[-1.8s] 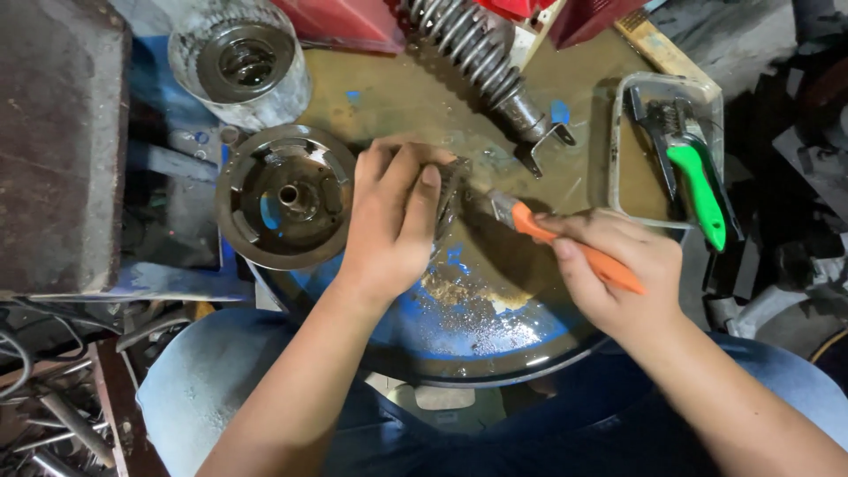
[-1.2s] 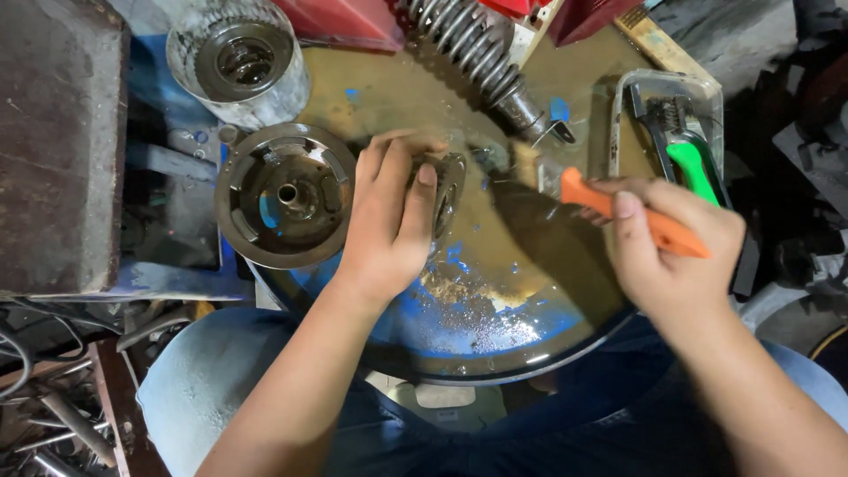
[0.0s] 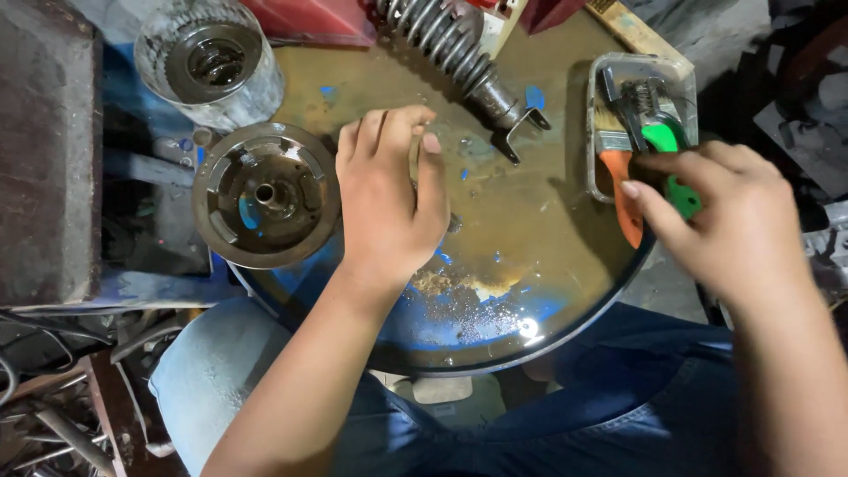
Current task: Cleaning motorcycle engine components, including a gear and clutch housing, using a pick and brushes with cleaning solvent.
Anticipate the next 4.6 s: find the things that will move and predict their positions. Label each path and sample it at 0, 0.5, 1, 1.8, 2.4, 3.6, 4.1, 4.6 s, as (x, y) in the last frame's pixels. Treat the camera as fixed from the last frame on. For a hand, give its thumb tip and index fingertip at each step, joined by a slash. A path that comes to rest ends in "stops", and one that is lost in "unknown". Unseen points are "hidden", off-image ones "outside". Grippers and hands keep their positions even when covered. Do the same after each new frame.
toothed metal ring gear: hidden (462, 200) (431, 164) (467, 183) (482, 173) (496, 172) stops
left hand: (425, 138)/(434, 120) (435, 142)/(436, 117) (418, 157)/(417, 141) (448, 173)/(449, 156) (456, 142)/(468, 122) (464, 138)/(478, 113) (454, 138)/(469, 112) (452, 172)/(457, 164)
right hand: (629, 186)/(647, 161) (457, 233)/(475, 219) (474, 173)/(487, 162) (515, 183)/(522, 168) (536, 159)/(546, 151) (545, 157)/(551, 142) stops

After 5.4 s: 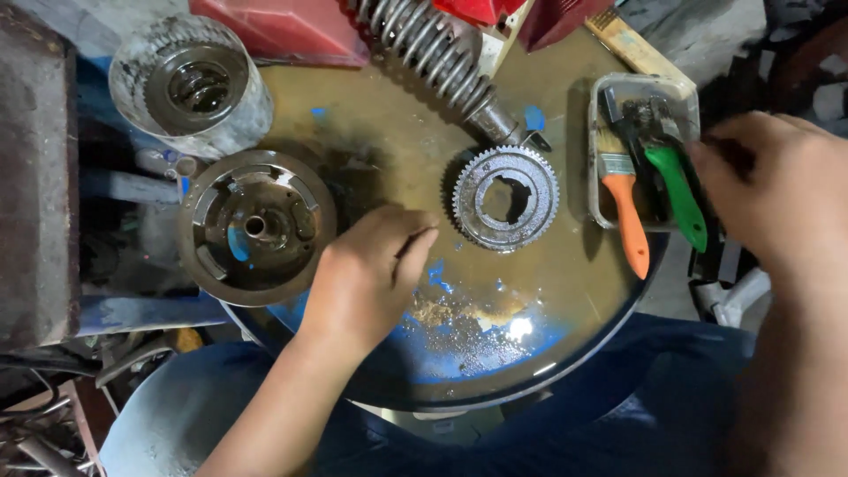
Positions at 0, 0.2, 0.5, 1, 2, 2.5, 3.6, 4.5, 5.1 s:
slim black-handled wire brush: (682, 159) (682, 159) (680, 154) (672, 147) (591, 202) (567, 221) (580, 190) (563, 214) (567, 213)
left hand: (428, 235)/(432, 220) (439, 244)/(448, 230) (432, 238)/(448, 218) (409, 245)/(446, 210) (494, 229)/(492, 149) (497, 256)/(503, 153) stops
right hand: (693, 148)/(710, 136) (679, 175)/(703, 165) (679, 164)/(696, 142) (675, 157)/(683, 132) (571, 215)/(586, 198) (548, 233)/(557, 228) (557, 208)/(568, 200) (540, 227)/(547, 222) (542, 227)/(552, 222)

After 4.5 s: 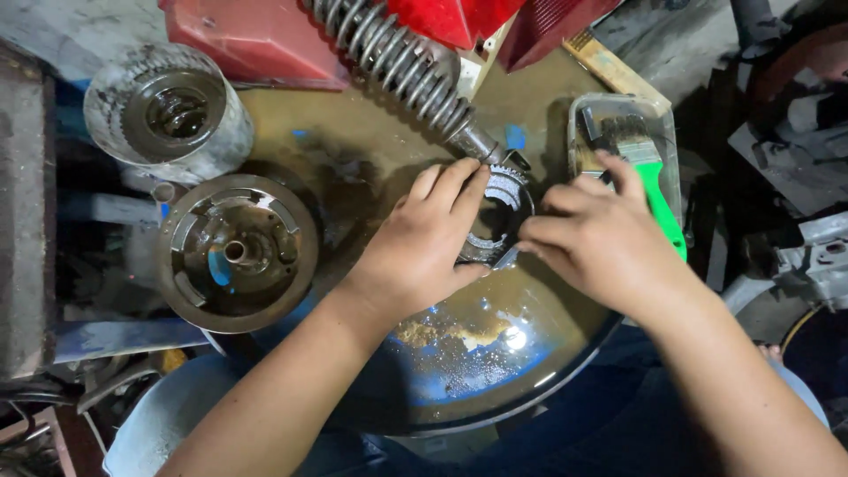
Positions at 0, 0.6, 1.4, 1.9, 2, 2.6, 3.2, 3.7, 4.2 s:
slim black-handled wire brush: (546, 233) (550, 232) (553, 223) (554, 225) (560, 213) (529, 185) (529, 171) (533, 180) (590, 195)
left hand: (484, 272)/(485, 173) (482, 271)/(485, 172) (459, 262)/(457, 174) (466, 256)/(458, 182) (466, 267)/(459, 182) (459, 271)/(457, 178) (463, 270)/(459, 179) (459, 269)/(461, 181) (464, 272)/(469, 185)
right hand: (523, 246)/(530, 241) (525, 246)/(535, 241) (532, 231)/(540, 229) (530, 242)/(532, 233) (537, 237)/(544, 221) (506, 196)/(510, 195) (510, 186)/(519, 180) (515, 196)/(523, 188) (548, 202)/(564, 200)

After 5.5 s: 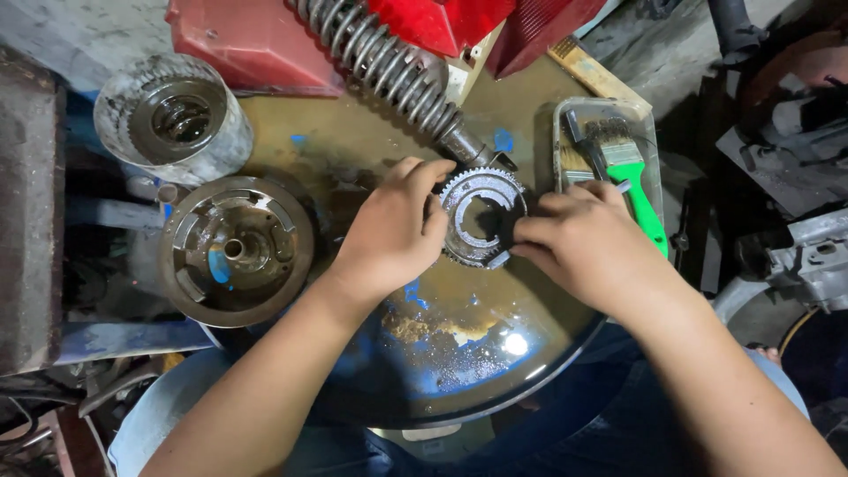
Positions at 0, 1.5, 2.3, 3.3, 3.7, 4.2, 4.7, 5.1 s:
left hand: (434, 203)/(449, 166) (431, 195)/(454, 154) (430, 201)/(445, 168) (414, 209)/(433, 171) (418, 208)/(437, 171) (402, 211)/(438, 173) (401, 218)/(440, 173) (405, 226)/(440, 174)
right hand: (516, 252)/(524, 249) (516, 251)/(523, 243) (530, 238)/(536, 228) (527, 255)/(525, 235) (532, 241)/(534, 226) (545, 254)/(526, 228) (549, 253)/(530, 224) (536, 241)/(540, 225)

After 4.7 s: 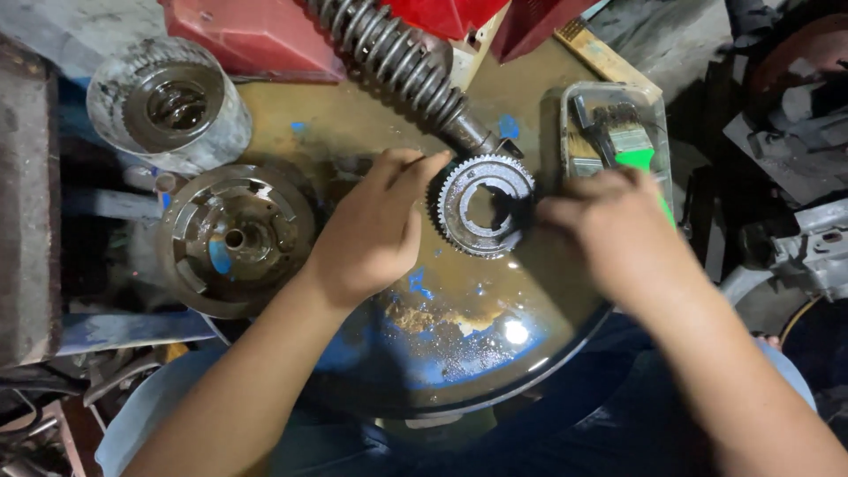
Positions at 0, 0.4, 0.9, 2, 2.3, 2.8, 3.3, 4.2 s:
slim black-handled wire brush: (564, 211) (569, 210) (554, 224) (551, 229) (554, 228) (563, 219) (555, 230) (659, 154)
left hand: (405, 207)/(446, 161) (409, 215)/(445, 162) (409, 225)/(444, 162) (416, 189)/(426, 143) (416, 180)/(427, 143) (410, 176)/(425, 139) (408, 178)/(424, 141) (434, 240)/(443, 206)
right hand: (556, 242)/(536, 213) (543, 230)/(547, 214) (525, 251)/(525, 228) (544, 253)/(512, 234) (531, 251)/(516, 235) (541, 241)/(533, 218) (551, 258)/(516, 228) (660, 150)/(648, 134)

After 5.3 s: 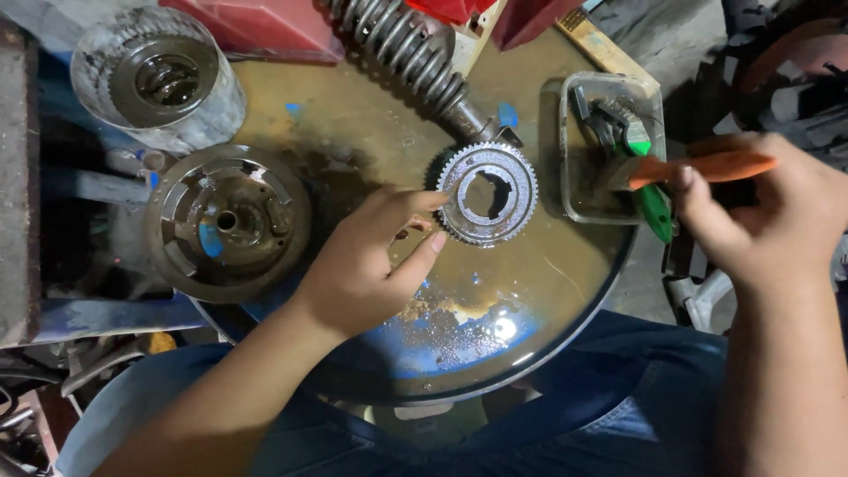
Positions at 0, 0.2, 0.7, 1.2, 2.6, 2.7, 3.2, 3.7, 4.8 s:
orange-handled paintbrush: (680, 171) (695, 160) (686, 171) (682, 156) (536, 237) (555, 228) (571, 225) (589, 217) (520, 199)
left hand: (438, 242)/(448, 201) (444, 247)/(452, 205) (447, 251)/(453, 207) (434, 239)/(445, 200) (414, 219)/(424, 174) (413, 220)/(423, 173) (413, 222)/(422, 174) (410, 223)/(424, 176) (387, 195)/(389, 144)
right hand: (681, 165)/(707, 158) (710, 154)/(733, 150) (692, 165)/(728, 183) (700, 155)/(721, 147) (555, 247)/(563, 248) (572, 234)/(584, 243) (593, 227)/(594, 238) (592, 218)/(597, 229) (547, 232)/(529, 214)

